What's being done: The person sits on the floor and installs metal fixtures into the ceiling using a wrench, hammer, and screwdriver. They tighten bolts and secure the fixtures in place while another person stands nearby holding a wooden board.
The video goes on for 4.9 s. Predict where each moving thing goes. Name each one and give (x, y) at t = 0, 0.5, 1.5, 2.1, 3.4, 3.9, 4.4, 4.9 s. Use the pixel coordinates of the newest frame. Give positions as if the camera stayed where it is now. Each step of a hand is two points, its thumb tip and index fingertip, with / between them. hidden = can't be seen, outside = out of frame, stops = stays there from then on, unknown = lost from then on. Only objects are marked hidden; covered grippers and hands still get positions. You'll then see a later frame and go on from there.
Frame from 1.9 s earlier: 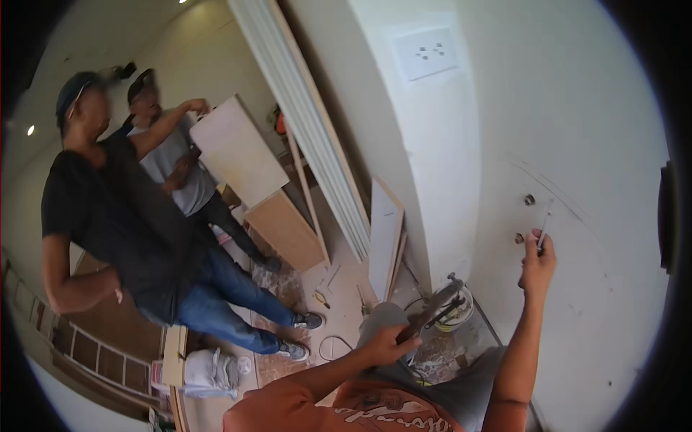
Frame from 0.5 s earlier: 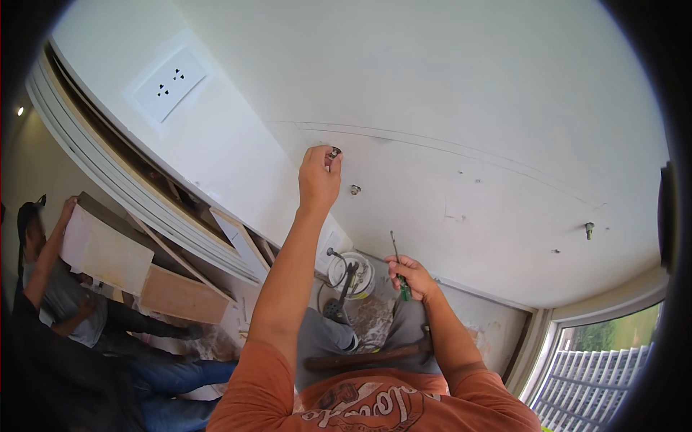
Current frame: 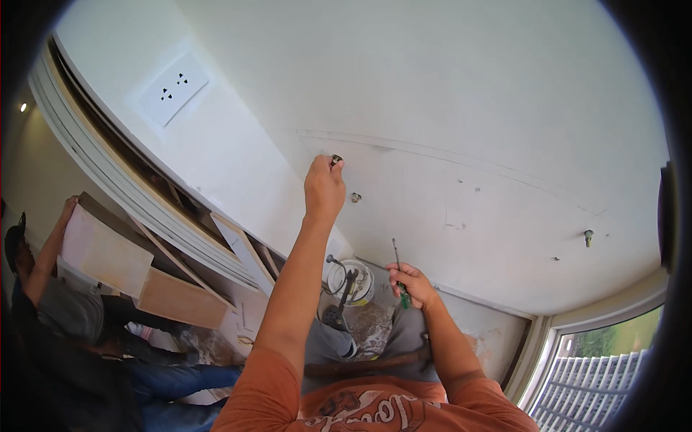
claw hammer with wooden handle: (373, 364) (373, 364) (356, 370) (318, 346) stops
green-handled screwdriver: (401, 282) (397, 281) (349, 211) (354, 210) (368, 196) (357, 198) (364, 189) (346, 195)
left hand: (340, 164)/(332, 163) (347, 167)/(338, 154) (339, 383)/(335, 372) (310, 368)/(305, 364) stops
right hand: (393, 271)/(388, 269) (390, 271)/(385, 268) (342, 209)/(343, 193) (346, 211)/(349, 195) (358, 202)/(359, 185) (350, 198)/(358, 180) (359, 197)/(358, 184) (341, 193)/(353, 180)

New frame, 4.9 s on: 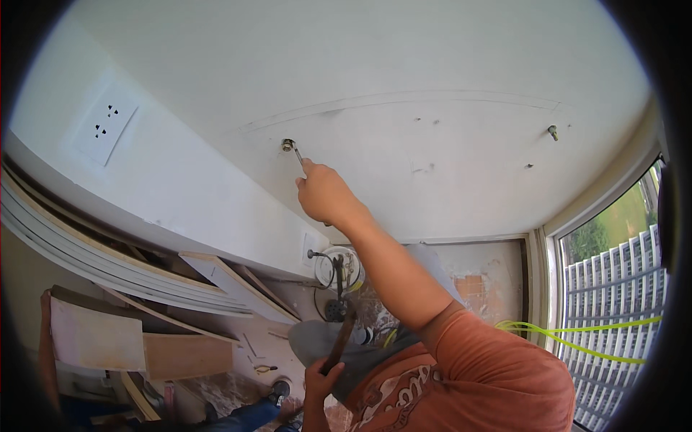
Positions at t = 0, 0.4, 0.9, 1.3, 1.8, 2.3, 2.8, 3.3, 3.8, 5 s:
green-handled screwdriver: (307, 178) (330, 153) (306, 181) (328, 168) (335, 151) (306, 179) (324, 167) (306, 192) (326, 167) (318, 190)
right hand: (302, 177)/(309, 161) (324, 159)/(328, 163) (298, 184)/(307, 160) (316, 173)/(310, 160) (325, 157)/(322, 158) (300, 174)/(306, 152) (316, 178)/(312, 164) (295, 190)/(299, 179) (317, 165)/(315, 169) (312, 192)/(312, 185)

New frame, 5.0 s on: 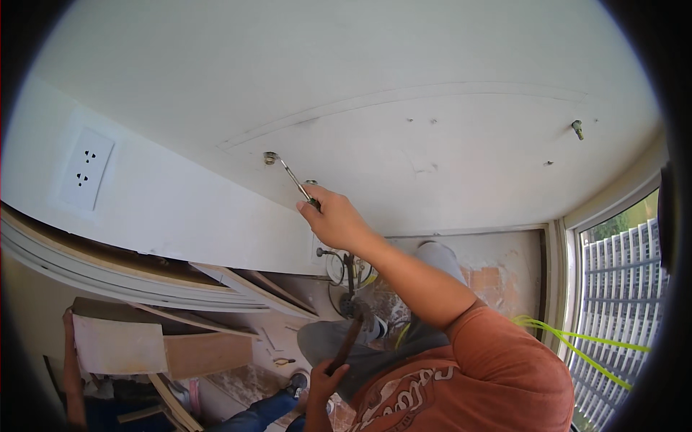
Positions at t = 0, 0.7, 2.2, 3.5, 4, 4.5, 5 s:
claw hammer with wooden handle: (348, 341) (343, 341) (327, 301) (332, 340) (325, 324) (307, 314) (304, 318)
green-handled screwdriver: (310, 200) (295, 204) (292, 192) (278, 217) (273, 209) (263, 209) (244, 202)
left hand: (346, 367)/(341, 363) (346, 368)/(342, 364) (317, 298)/(301, 294) (350, 358)/(351, 353) (344, 348)/(345, 343) (322, 340)/(330, 329) (316, 349)/(337, 336)
right hand: (302, 204)/(305, 194) (283, 190)/(284, 201) (274, 186)/(281, 192) (265, 212)/(275, 210) (262, 197)/(268, 198) (258, 185)/(256, 198) (248, 180)/(238, 193)

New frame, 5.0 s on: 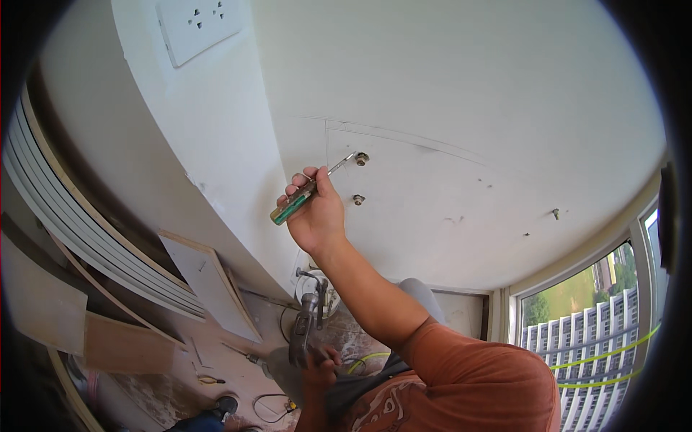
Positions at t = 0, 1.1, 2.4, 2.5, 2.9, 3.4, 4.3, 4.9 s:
claw hammer with wooden handle: (306, 330) (297, 334) (288, 327) (286, 345) (295, 360) (325, 350) (337, 347) (340, 309)
green-handled screwdriver: (310, 187) (329, 191) (314, 185) (295, 210) (364, 215) (372, 206) (385, 199) (369, 196)
left hand: (327, 364)/(334, 354) (323, 365)/(322, 349) (317, 342)/(322, 330) (316, 361)/(321, 348) (321, 378)/(327, 373) (349, 373)/(351, 373) (358, 370)/(359, 372) (360, 317)/(349, 315)
right hand: (326, 168)/(312, 175) (337, 169)/(328, 179) (323, 167)/(314, 177) (306, 178)/(297, 199) (359, 200)/(356, 201) (372, 187)/(360, 189) (381, 184)/(368, 189) (364, 171)/(362, 178)

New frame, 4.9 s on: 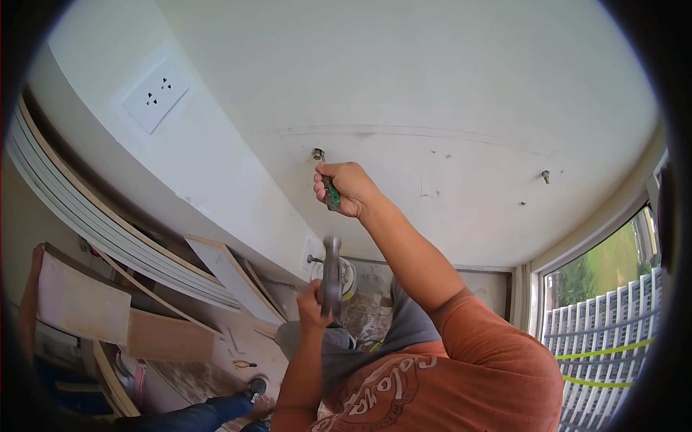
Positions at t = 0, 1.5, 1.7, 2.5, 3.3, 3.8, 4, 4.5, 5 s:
claw hammer with wooden handle: (325, 286) (305, 303) (314, 304) (366, 310) (344, 376) stops
green-handled screwdriver: (328, 185) (358, 216) (400, 282) (368, 347) (348, 371) (335, 385) (327, 388) (310, 316) (307, 316)
black adjustable wrench: (331, 286) (331, 286) (331, 286) (331, 286) (336, 288) (334, 283) (339, 270) (361, 253) (359, 160)
left hand: (335, 292)/(329, 290) (310, 334)/(311, 336) (317, 335)/(310, 334) (364, 333)/(361, 326) (337, 405)/(332, 388) (336, 398)/(333, 381) (336, 390)/(330, 375) (313, 319)/(307, 311) (313, 316)/(311, 316)
right hand: (320, 163)/(318, 170) (351, 227)/(350, 227) (396, 286)/(398, 279) (368, 347)/(357, 325) (338, 305)/(341, 306) (334, 296)/(335, 296) (343, 288)/(343, 289) (356, 247)/(349, 247) (344, 157)/(355, 159)

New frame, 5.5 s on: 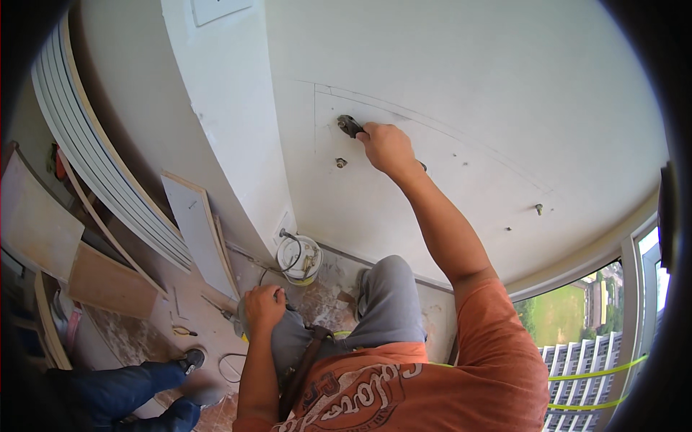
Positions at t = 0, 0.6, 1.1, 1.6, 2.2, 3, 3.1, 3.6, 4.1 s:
black adjustable wrench: (377, 141) (343, 157) (345, 170) (377, 139) (382, 128) (368, 146) (365, 149) (348, 154) (317, 142)
right hand: (361, 134)/(371, 140) (338, 145)/(334, 156) (344, 156)/(338, 164) (359, 131)/(372, 141) (363, 125)/(381, 130) (361, 140)/(366, 151) (359, 142)/(362, 152) (341, 166)/(341, 168) (289, 146)/(287, 151)

